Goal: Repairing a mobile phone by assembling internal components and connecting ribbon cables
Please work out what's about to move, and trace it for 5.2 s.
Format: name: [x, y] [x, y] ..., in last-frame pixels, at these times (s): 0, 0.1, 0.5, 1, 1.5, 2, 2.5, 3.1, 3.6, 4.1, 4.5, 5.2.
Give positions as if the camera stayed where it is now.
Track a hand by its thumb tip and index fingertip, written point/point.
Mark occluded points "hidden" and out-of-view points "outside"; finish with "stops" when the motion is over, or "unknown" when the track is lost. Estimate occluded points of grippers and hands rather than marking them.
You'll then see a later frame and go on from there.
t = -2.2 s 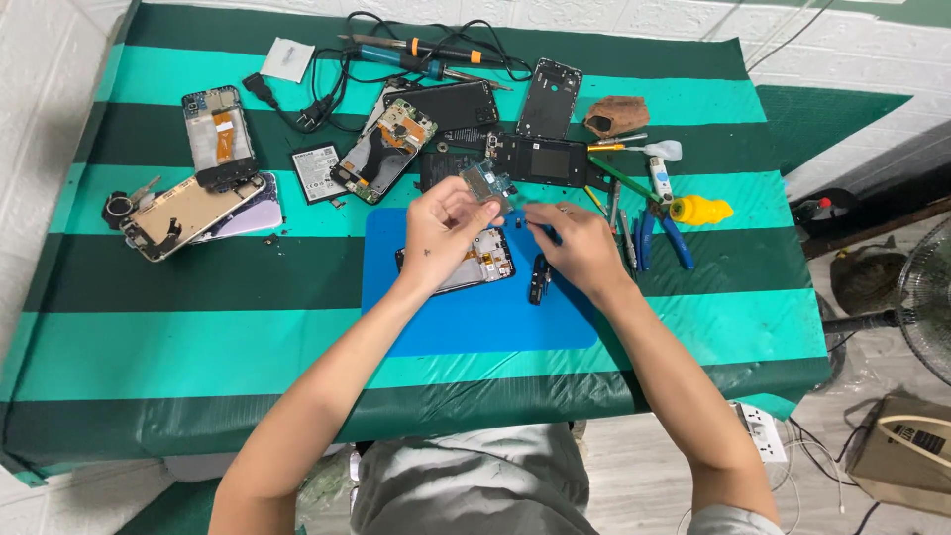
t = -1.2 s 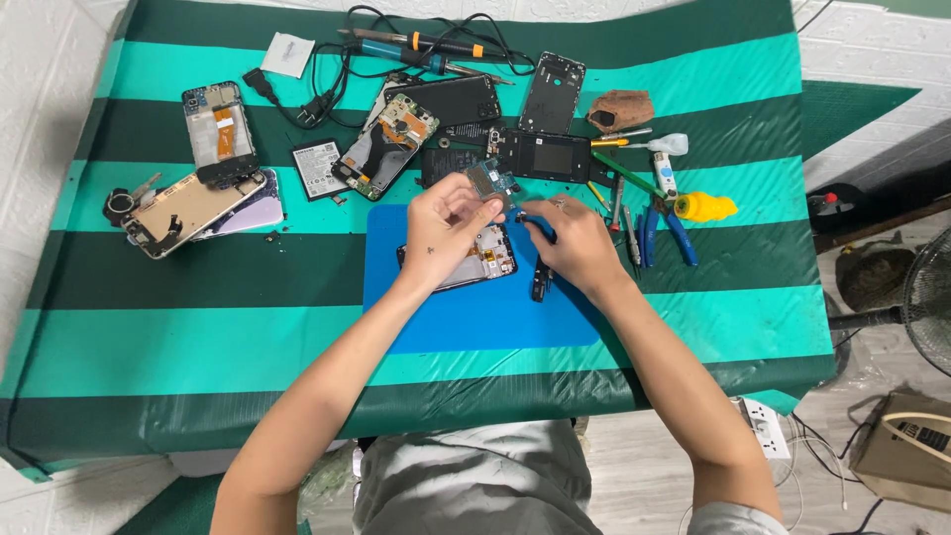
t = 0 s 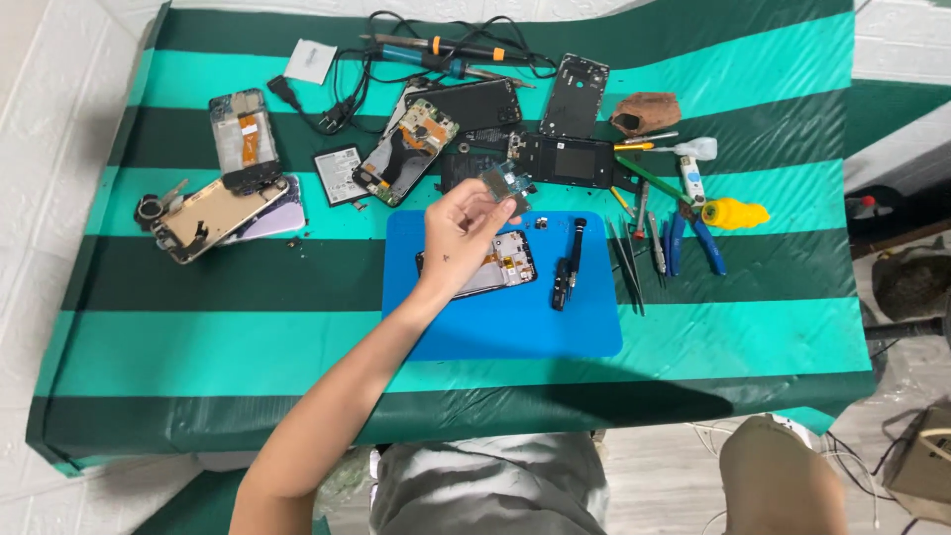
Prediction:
phone motherboard: [507, 183] [506, 186] [515, 190] [514, 191] [523, 197] [525, 203] [526, 207] [520, 206] [491, 180] [498, 187] [499, 188] [527, 199]
left hand: [520, 204]/[512, 200] [518, 207]/[513, 198] [525, 210]/[516, 206] [526, 212]/[520, 205] [528, 212]/[525, 208] [530, 214]/[522, 227] [527, 216]/[525, 219] [525, 217]/[529, 204] [498, 199]/[498, 191] [508, 203]/[496, 218] [507, 205]/[505, 204] [522, 217]/[518, 198]

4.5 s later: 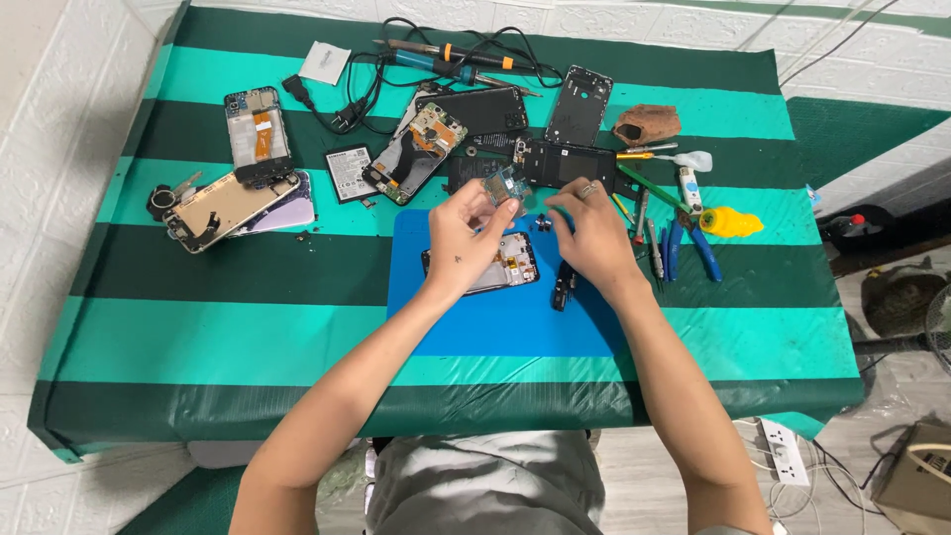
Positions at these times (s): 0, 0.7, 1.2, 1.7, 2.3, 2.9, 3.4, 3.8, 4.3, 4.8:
phone motherboard: [507, 187] [532, 199] [547, 187] [530, 196] [532, 207] [536, 214] [541, 219] [537, 221] [544, 233] [510, 211]
left hand: [513, 203]/[511, 203] [528, 216]/[524, 197] [521, 206]/[520, 181] [526, 209]/[522, 178] [524, 203]/[518, 182] [534, 214]/[545, 200] [538, 223]/[552, 210] [537, 221]/[551, 211] [538, 227]/[550, 203] [496, 201]/[512, 185]
right hand: [552, 209]/[549, 206] [541, 220]/[548, 214] [563, 207]/[560, 210] [545, 219]/[543, 209] [543, 224]/[548, 204] [550, 214]/[554, 207] [561, 213]/[560, 215] [562, 219]/[555, 218] [566, 232]/[555, 227] [562, 240]/[562, 236]

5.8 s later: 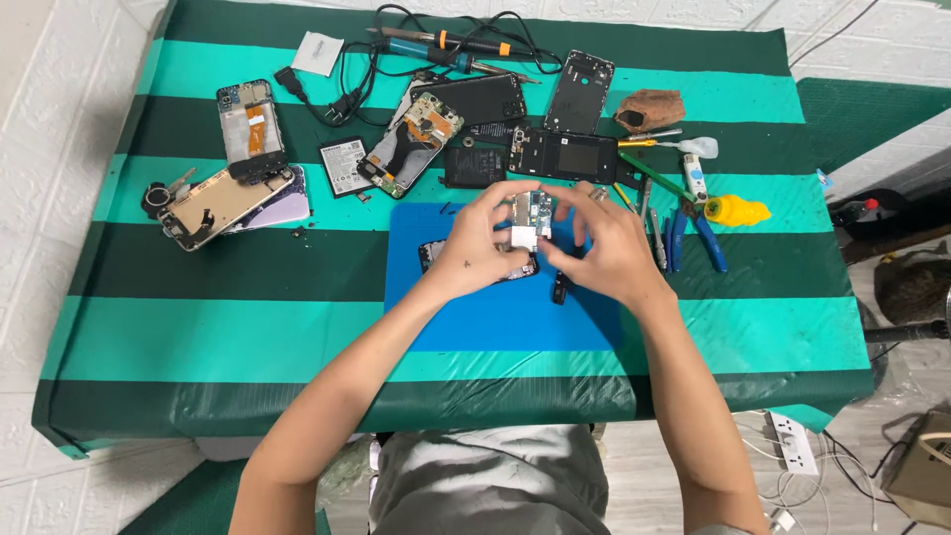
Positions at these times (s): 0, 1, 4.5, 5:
phone motherboard: [530, 218] [542, 228] [605, 261] [605, 261]
left hand: [522, 262]/[540, 184] [553, 268]/[548, 181] unknown
right hand: [544, 246]/[542, 192] [557, 224]/[559, 184] unknown

